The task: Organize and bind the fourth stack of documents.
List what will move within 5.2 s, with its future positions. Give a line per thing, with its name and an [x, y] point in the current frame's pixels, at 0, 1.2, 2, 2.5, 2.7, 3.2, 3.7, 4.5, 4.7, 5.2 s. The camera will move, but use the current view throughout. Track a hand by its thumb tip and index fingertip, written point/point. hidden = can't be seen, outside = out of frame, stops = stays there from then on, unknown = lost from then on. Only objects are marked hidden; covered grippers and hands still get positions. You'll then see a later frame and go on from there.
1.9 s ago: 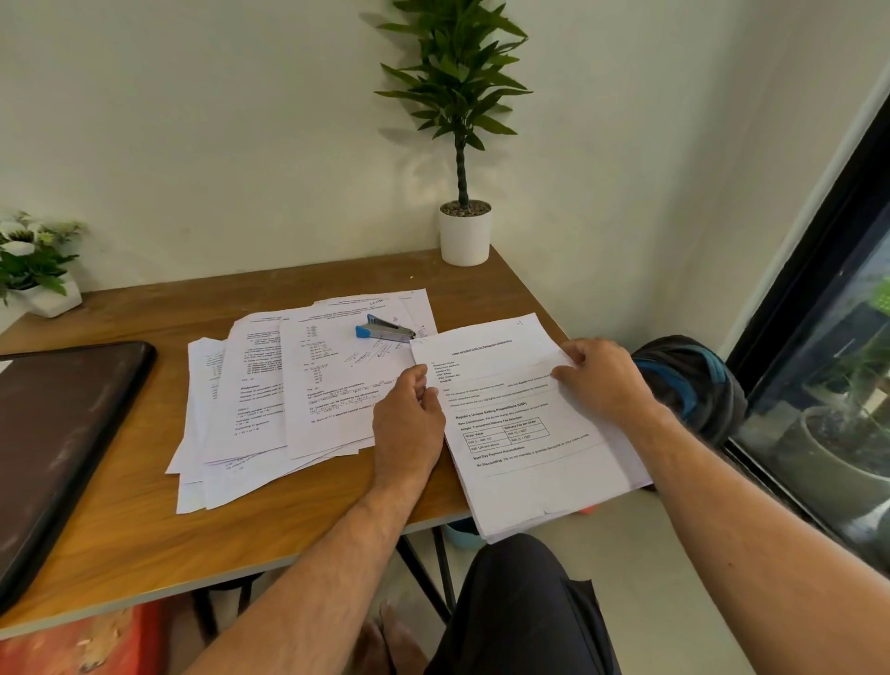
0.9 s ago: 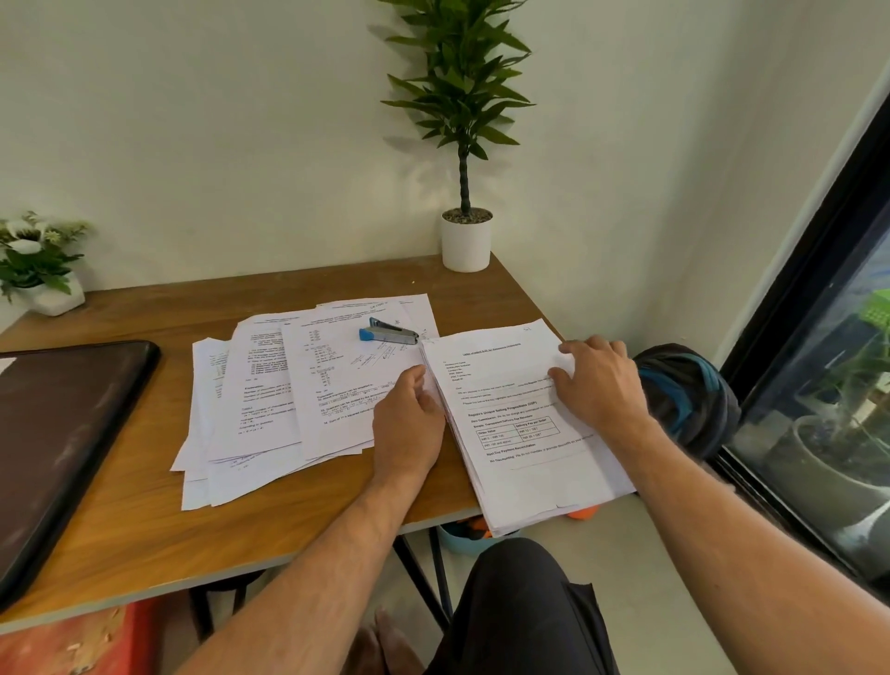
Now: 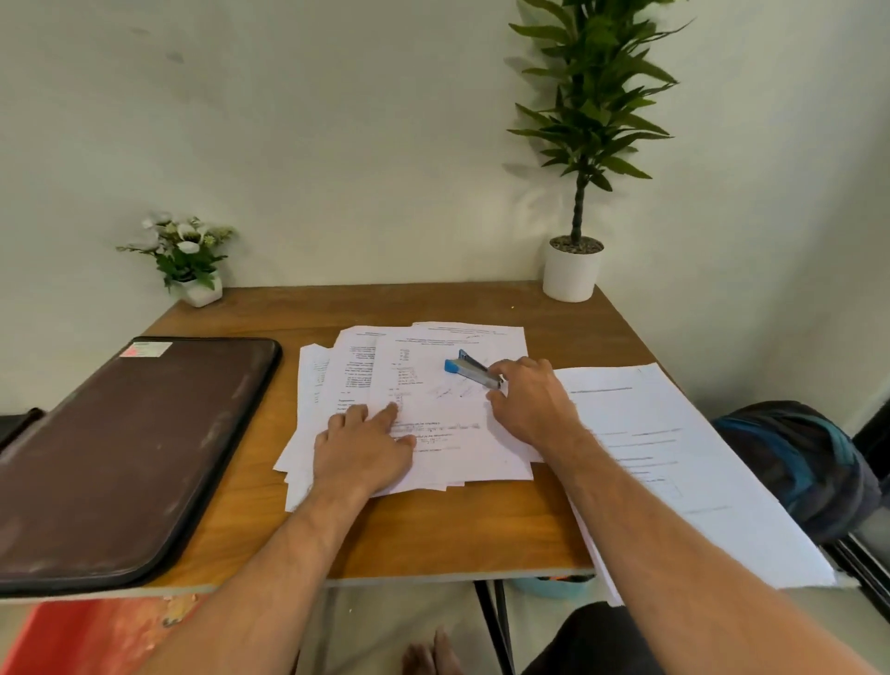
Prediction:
blue and silver stapler: [474, 370] [510, 334] stops
pile of loose printed sheets: [414, 406] [404, 400] [394, 401] [394, 408] [398, 402] [399, 416] [396, 405] [395, 438] [398, 405] [390, 403]
left hand: [413, 425]/[390, 393] [394, 386]/[346, 366] [352, 388]/[374, 380] [393, 363]/[383, 367] [392, 362]/[386, 363] [422, 374]/[419, 346] [355, 371]/[360, 356] [424, 377]/[421, 389] [368, 364]/[367, 352] [354, 354]/[351, 339]
right hand: [490, 387]/[490, 363] [525, 339]/[532, 337] [431, 349]/[442, 335] [427, 360]/[435, 345] [427, 357]/[434, 343] [424, 347]/[451, 328] [432, 352]/[446, 340] [422, 344]/[429, 336] [431, 355]/[444, 340] [426, 356]/[438, 345]

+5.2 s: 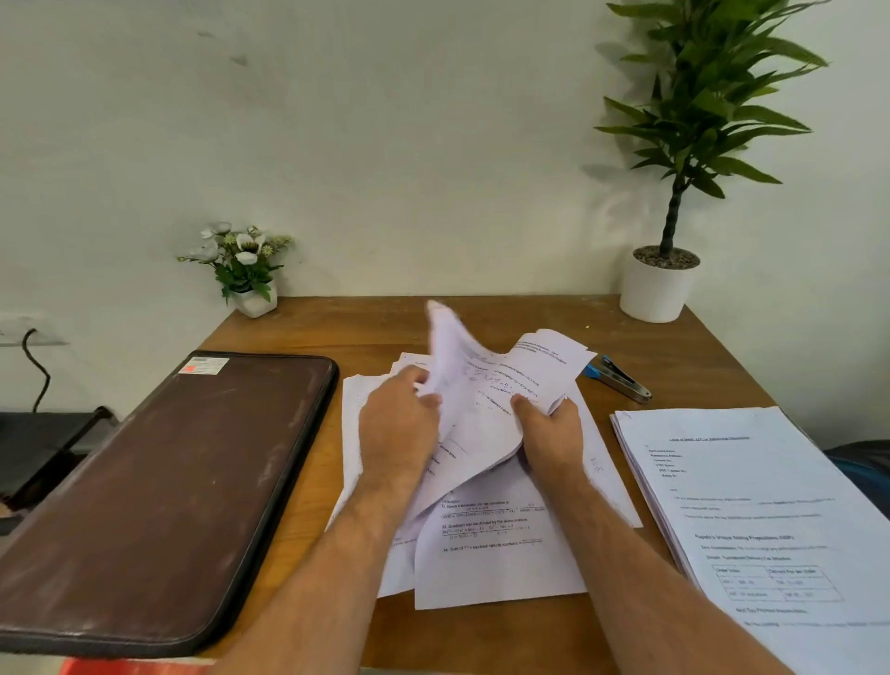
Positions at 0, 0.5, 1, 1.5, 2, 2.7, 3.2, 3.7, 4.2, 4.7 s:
pile of loose printed sheets: [476, 459] [483, 464] [468, 464] [487, 482] [478, 468] [461, 464] [446, 466] [453, 483] [458, 471] [446, 459]
left hand: [432, 395]/[428, 376] [462, 391]/[466, 396] [399, 404]/[379, 388] [538, 432]/[541, 416] [427, 428]/[421, 408] [362, 413]/[343, 413] [321, 415]/[298, 392] [415, 415]/[413, 418] [428, 399]/[435, 395] [370, 396]/[378, 405]
right hand: [511, 397]/[526, 387] [508, 392]/[529, 384] [499, 388]/[543, 368] [532, 366]/[511, 379] [501, 409]/[506, 399] [498, 407]/[516, 385] [458, 394]/[516, 349] [427, 391]/[454, 316] [479, 406]/[491, 379] [458, 320]/[440, 304]

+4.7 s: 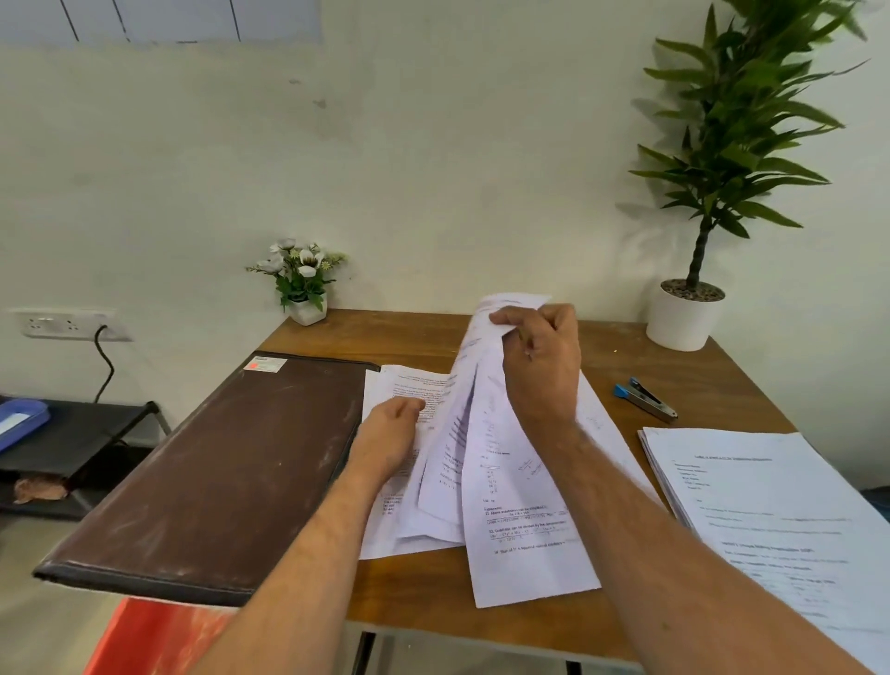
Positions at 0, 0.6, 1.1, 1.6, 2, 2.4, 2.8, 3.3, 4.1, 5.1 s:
pile of loose printed sheets: [487, 459] [523, 474] [591, 474] [555, 410] [549, 409] [566, 405] [559, 414] [552, 404] [560, 407] [577, 419]
densely printed sheet heading a bundle: [487, 348] [533, 317] [537, 460] [547, 472] [548, 474] [569, 484] [566, 488] [558, 483] [566, 485] [504, 533]
left hand: [424, 395]/[427, 406] [412, 403]/[393, 395] [410, 436]/[396, 419] [417, 432]/[415, 414] [437, 436]/[429, 412] [459, 464]/[473, 451] [432, 439]/[398, 432] [436, 427]/[375, 408] [446, 430]/[383, 418] [449, 431]/[392, 420]
right hand: [510, 330]/[495, 315] [594, 248]/[570, 236] [430, 442]/[428, 425] [451, 438]/[450, 430] [451, 443]/[449, 431] [475, 458]/[468, 424] [476, 446]/[481, 431] [464, 456]/[466, 442] [470, 456]/[472, 444] [495, 443]/[510, 434]

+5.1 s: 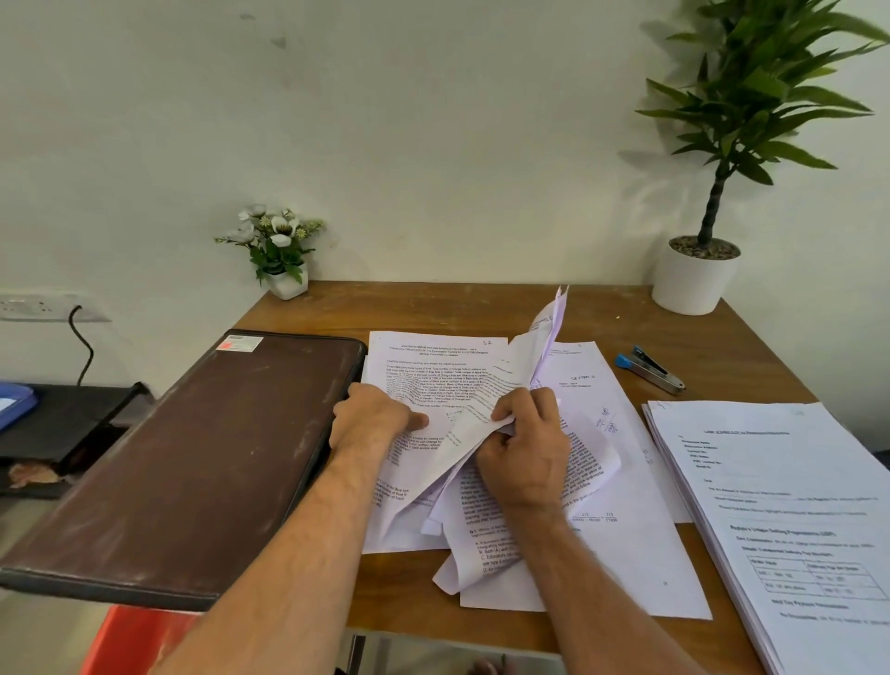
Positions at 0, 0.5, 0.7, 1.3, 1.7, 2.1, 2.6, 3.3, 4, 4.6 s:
pile of loose printed sheets: [570, 397] [563, 393] [563, 394] [483, 509] [483, 509] [483, 509] [483, 509] [525, 404] [569, 406] [577, 403]
densely printed sheet heading a bundle: [489, 522] [484, 526] [493, 519] [444, 361] [459, 419] [525, 553] [509, 574] [512, 578] [496, 563] [500, 562]
sheet with printed paragraphs: [434, 383] [437, 377] [415, 372] [376, 298] [362, 143] hidden hidden hidden hidden hidden
left hand: [433, 412]/[373, 401] [401, 356]/[400, 362] [373, 333]/[382, 335] [351, 197]/[349, 225] [429, 194]/[415, 109] [446, 386]/[456, 371] [438, 446]/[456, 414] [413, 418]/[393, 399] [482, 407]/[493, 411] [417, 411]/[413, 416]
right hand: [481, 425]/[496, 416] [469, 428]/[478, 414] [474, 395]/[476, 355] [488, 228]/[449, 209] [447, 173]/[416, 161] [453, 396]/[454, 334] [490, 428]/[478, 397] [489, 437]/[477, 432] [488, 439]/[486, 379] [488, 437]/[479, 420]

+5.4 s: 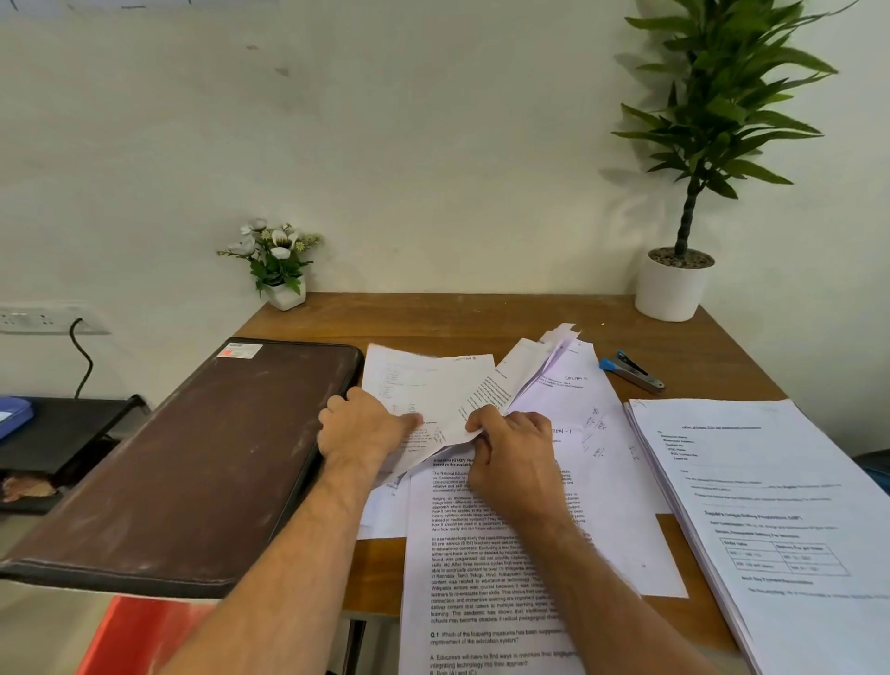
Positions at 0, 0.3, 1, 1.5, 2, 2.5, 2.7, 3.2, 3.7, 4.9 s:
pile of loose printed sheets: [559, 392] [557, 393] [529, 403] [529, 403] [529, 403] [529, 403] [529, 403] [514, 405] [492, 397] [511, 389]
densely printed sheet heading a bundle: [487, 557] [486, 554] [471, 494] [435, 366] [498, 532] [476, 565] [477, 573] [477, 570] [481, 561] [471, 561]
sheet with multiple-choice questions: [414, 390] [417, 387] [342, 340] [309, 53] hidden hidden hidden hidden hidden hidden
left hand: [421, 416]/[356, 399] [380, 399]/[359, 369] [336, 288]/[327, 315] [346, 185]/[379, 193] [412, 428]/[430, 399] [442, 448]/[449, 431] [438, 452]/[450, 432] [443, 418]/[425, 409] [365, 420]/[375, 426] [479, 410]/[500, 404]
right hand: [475, 436]/[466, 420] [475, 435]/[466, 424] [484, 364]/[457, 339] [485, 181]/[460, 122] [485, 402]/[466, 377] [480, 437]/[468, 408] [472, 444]/[471, 389] [486, 438]/[491, 443] [497, 433]/[501, 435] [491, 438]/[487, 427]

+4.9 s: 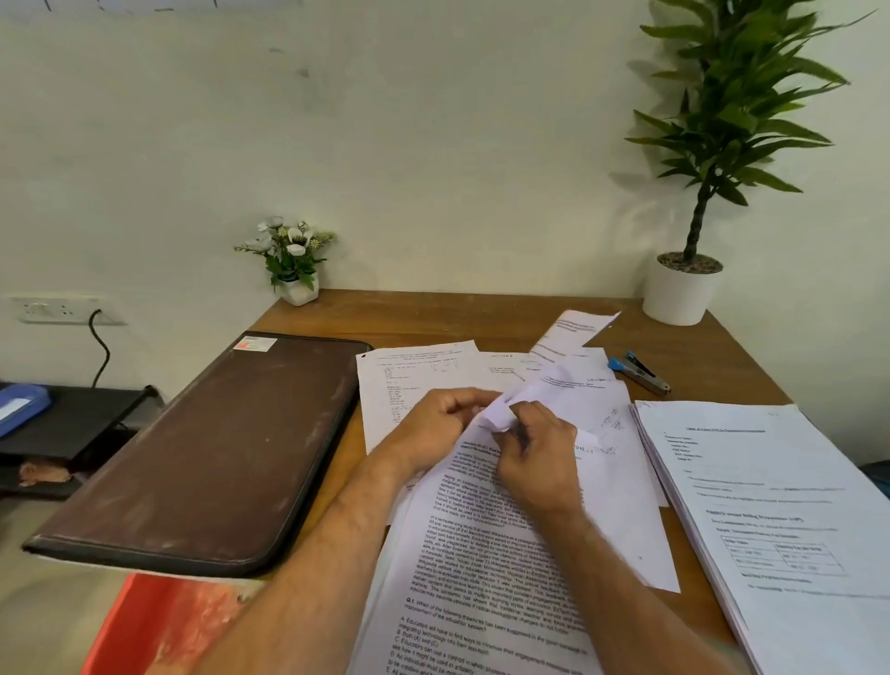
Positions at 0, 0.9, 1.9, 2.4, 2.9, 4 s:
pile of loose printed sheets: [528, 379] [537, 382] [531, 523] stops
densely printed sheet heading a bundle: [480, 550] [484, 552] [461, 477] [451, 369] [415, 305] [510, 535]
sheet with heading and questions: hidden [421, 393] [420, 321] [359, 419] hidden hidden
left hand: [491, 405]/[512, 399] [405, 431]/[416, 418] [383, 360]/[402, 348] [384, 245]/[412, 267] [373, 190]/[377, 163] [455, 442]/[446, 413]
right hand: [502, 432]/[498, 421] [501, 432]/[494, 423] [484, 347]/[463, 340] [464, 227]/[437, 214] [437, 142]/[425, 72] [489, 397]/[478, 389]

